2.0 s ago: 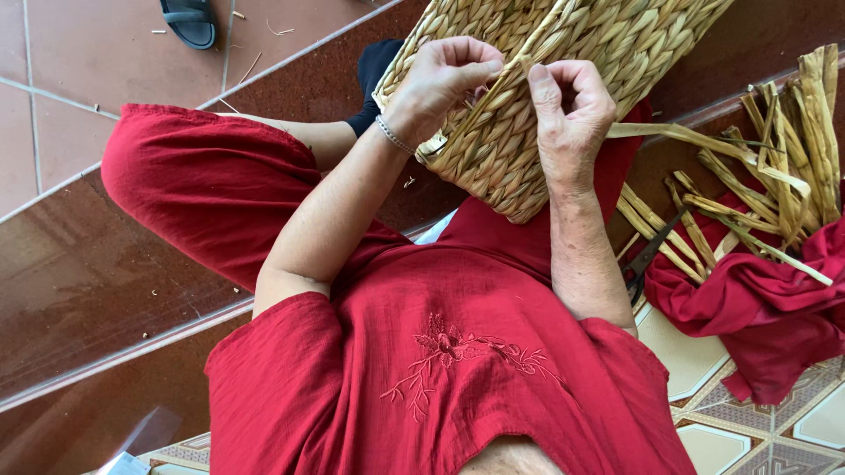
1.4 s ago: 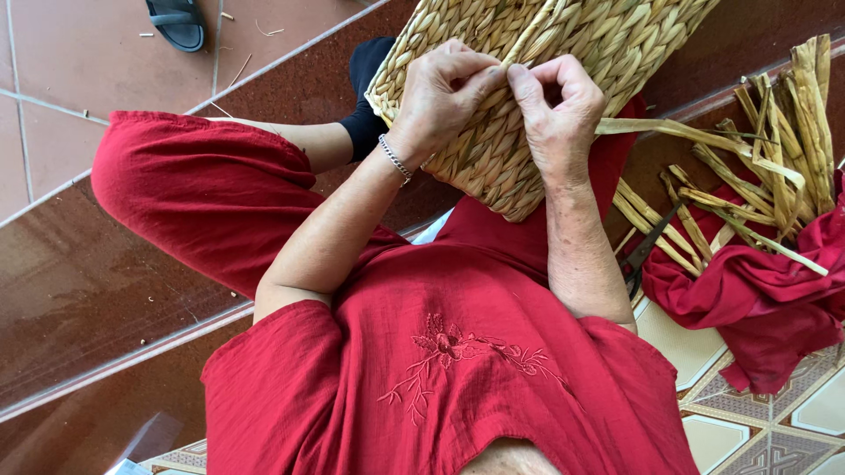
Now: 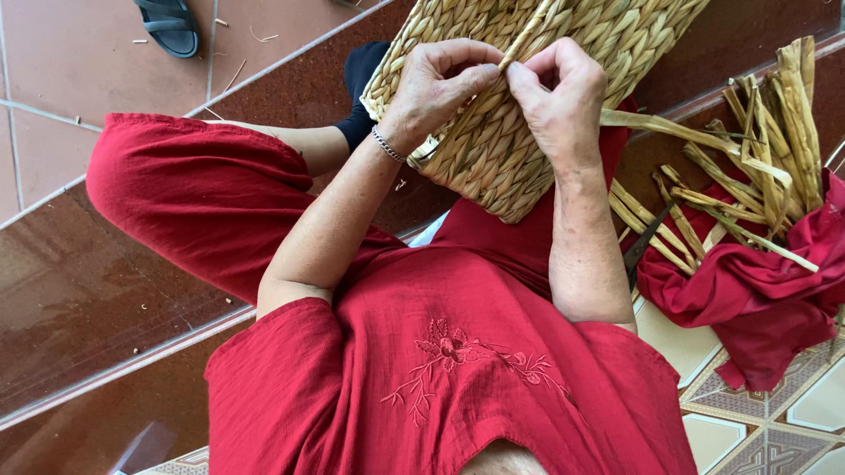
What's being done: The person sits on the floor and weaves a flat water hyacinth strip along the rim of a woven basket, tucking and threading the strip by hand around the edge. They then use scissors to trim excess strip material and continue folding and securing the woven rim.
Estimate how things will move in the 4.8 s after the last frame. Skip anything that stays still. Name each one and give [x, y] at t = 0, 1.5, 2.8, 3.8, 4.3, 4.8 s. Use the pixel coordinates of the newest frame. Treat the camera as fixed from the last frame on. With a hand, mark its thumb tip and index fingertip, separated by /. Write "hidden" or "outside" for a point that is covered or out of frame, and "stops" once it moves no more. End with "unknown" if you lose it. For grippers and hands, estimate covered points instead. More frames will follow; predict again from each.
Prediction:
flat water hyacinth strip: [634, 120] [548, 117] [447, 152] hidden hidden [381, 19]
left hand: [493, 72]/[500, 61] [486, 72]/[481, 66] [451, 53]/[462, 48] unknown
right hand: [520, 64]/[528, 73] [545, 124]/[568, 129] [520, 89]/[519, 80] [496, 81]/[504, 83] stops

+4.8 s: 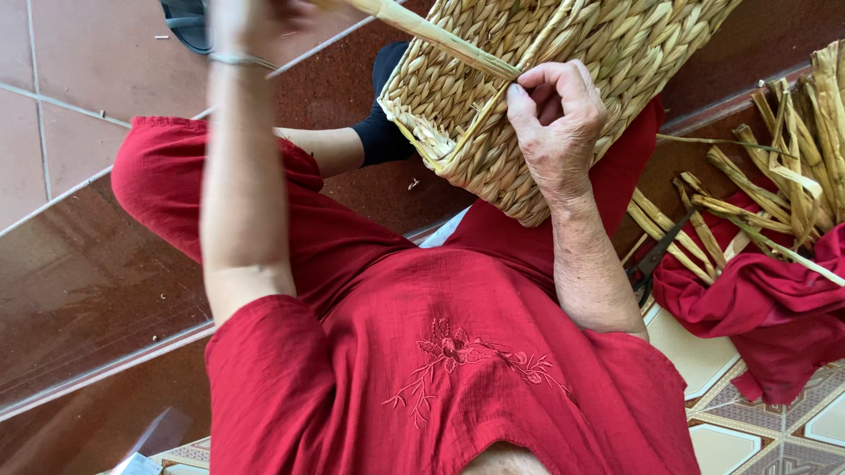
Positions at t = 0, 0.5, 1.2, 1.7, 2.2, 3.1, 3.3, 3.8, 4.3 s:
flat water hyacinth strip: [403, 18] [444, 13] [472, 13] [514, 15] [522, 21] [444, 22] [455, 26] [516, 111] [570, 184]
left hand: outside [477, 66]/[482, 53] [486, 78]/[496, 66] [498, 81]/[494, 72] [494, 89]/[490, 75] [494, 78]/[499, 73] [506, 78]/[505, 72] [497, 83]/[504, 67] [495, 86]/[500, 68]
right hand: [515, 85]/[526, 87] [512, 89]/[524, 86] [508, 88]/[523, 86] [511, 89]/[531, 89] [509, 92]/[524, 91] [508, 104]/[518, 97] [537, 122]/[542, 127] [605, 225]/[608, 224] [646, 288]/[654, 293]

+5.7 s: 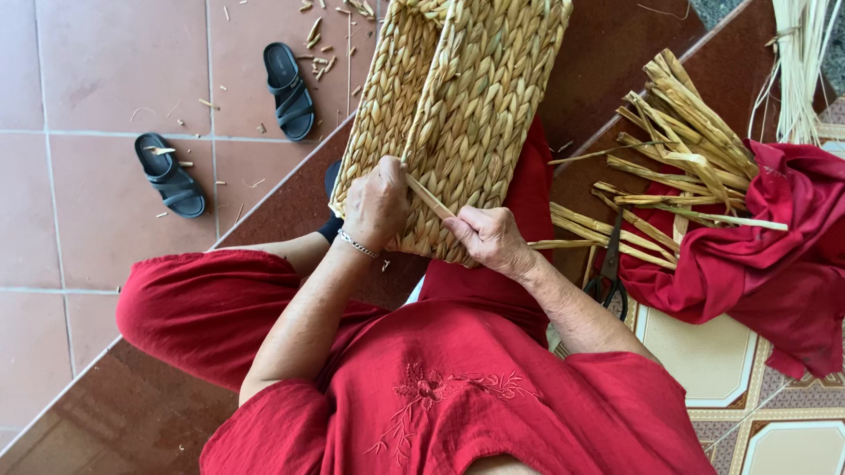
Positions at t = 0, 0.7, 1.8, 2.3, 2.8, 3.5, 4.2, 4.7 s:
woven water hyacinth basket: [456, 112] [456, 108] [430, 137] [434, 133] [428, 140] [437, 133] stops
flat water hyacinth strip: [446, 215] [394, 215] hidden hidden hidden [371, 138] [352, 144] [437, 187]
left hand: [404, 168]/[397, 174] [392, 187]/[389, 172] unknown
right hand: [446, 223]/[462, 231] [403, 239]/[402, 250] [411, 156]/[397, 141] [414, 170]/[420, 140] [406, 199]/[408, 180] [407, 194]/[415, 178] [423, 181]/[429, 183] [546, 239]/[548, 246]

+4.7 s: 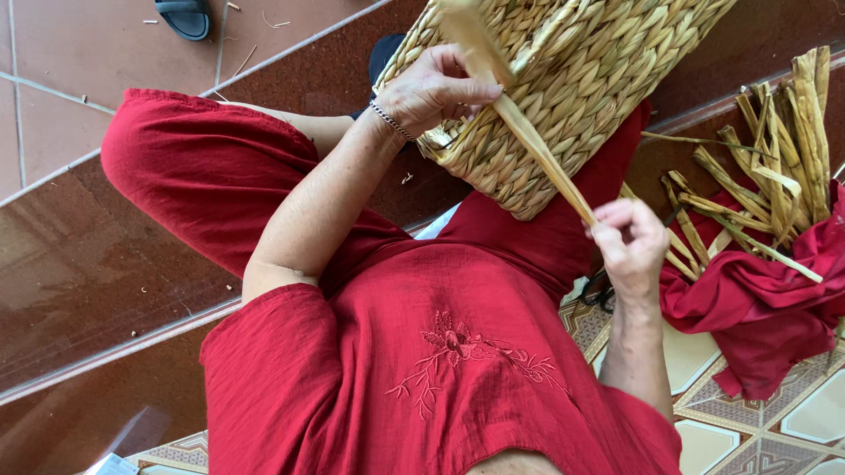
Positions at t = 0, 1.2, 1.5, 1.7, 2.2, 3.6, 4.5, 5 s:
woven water hyacinth basket: [554, 53] [553, 70] [549, 71] [545, 75] [551, 76] [541, 65] [545, 61] [553, 57]
flat water hyacinth strip: [515, 119] [523, 149] [511, 202] [503, 207] [502, 196] hidden hidden [432, 46]
left hand: [493, 92]/[495, 79] [492, 104]/[493, 77] [487, 110]/[491, 85] [489, 107]/[486, 100] [490, 102]/[485, 88] unknown
right hand: [605, 220]/[603, 229] [518, 158]/[538, 153] [498, 175]/[512, 196] [493, 180]/[505, 203] [496, 189]/[505, 214] [491, 120]/[503, 80] [474, 145]/[493, 112] [479, 140]/[493, 110]

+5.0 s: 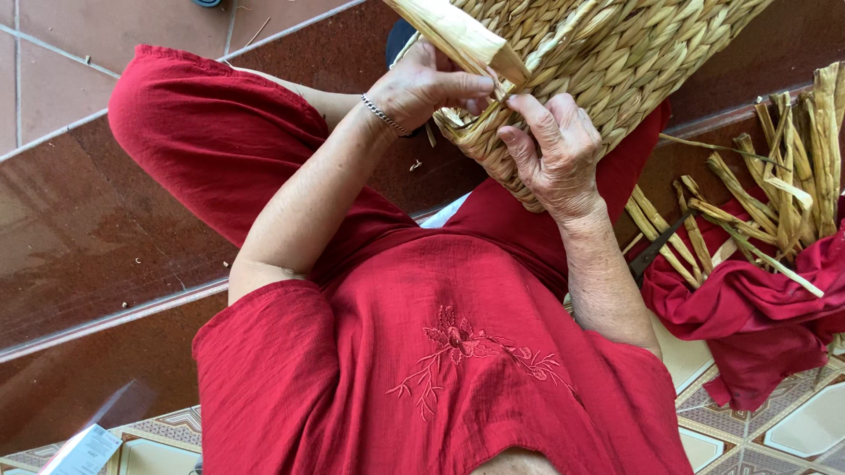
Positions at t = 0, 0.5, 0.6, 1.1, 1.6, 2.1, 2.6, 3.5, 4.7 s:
woven water hyacinth basket: [581, 46] [581, 43] [581, 46] [577, 50] [580, 48] [582, 45] [582, 48] outside outside
flat water hyacinth strip: [456, 26] [468, 24] [469, 26] [468, 29] [471, 25] [529, 111] [541, 176] [546, 179] [552, 158]
left hand: [489, 83]/[494, 63] [496, 86]/[504, 70] [495, 87]/[503, 70] [495, 92]/[505, 71] [491, 78]/[500, 81] [501, 82]/[509, 78] [505, 88]/[506, 80] [532, 40]/[516, 38] [521, 57]/[507, 46]
right hand: [497, 127]/[514, 97] [500, 124]/[517, 101] [500, 122]/[519, 100] [495, 124]/[522, 98] [506, 110]/[521, 101] [572, 194]/[580, 202] [600, 279]/[605, 283] [528, 133]/[536, 140] [554, 129]/[543, 155]

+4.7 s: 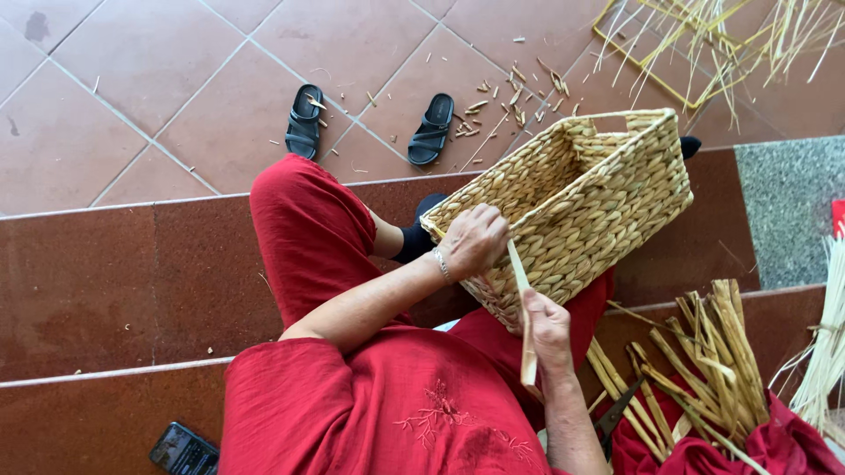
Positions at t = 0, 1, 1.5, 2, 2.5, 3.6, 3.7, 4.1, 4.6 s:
woven water hyacinth basket: [565, 211] [571, 215] [568, 205] [547, 234] [543, 241] stops
flat water hyacinth strip: [527, 314] [492, 256] [462, 185] hidden hidden [484, 221] [483, 220] [481, 222] [495, 242]
left hand: [510, 240]/[502, 232] [487, 205]/[488, 215] [443, 143]/[435, 147] unknown
right hand: [529, 293]/[520, 311] [505, 235]/[504, 232] [508, 239]/[511, 224] [493, 281]/[501, 263] [481, 286]/[498, 265] [484, 284]/[506, 269] [489, 276]/[509, 266] [510, 278]/[510, 282] [527, 323]/[525, 328]

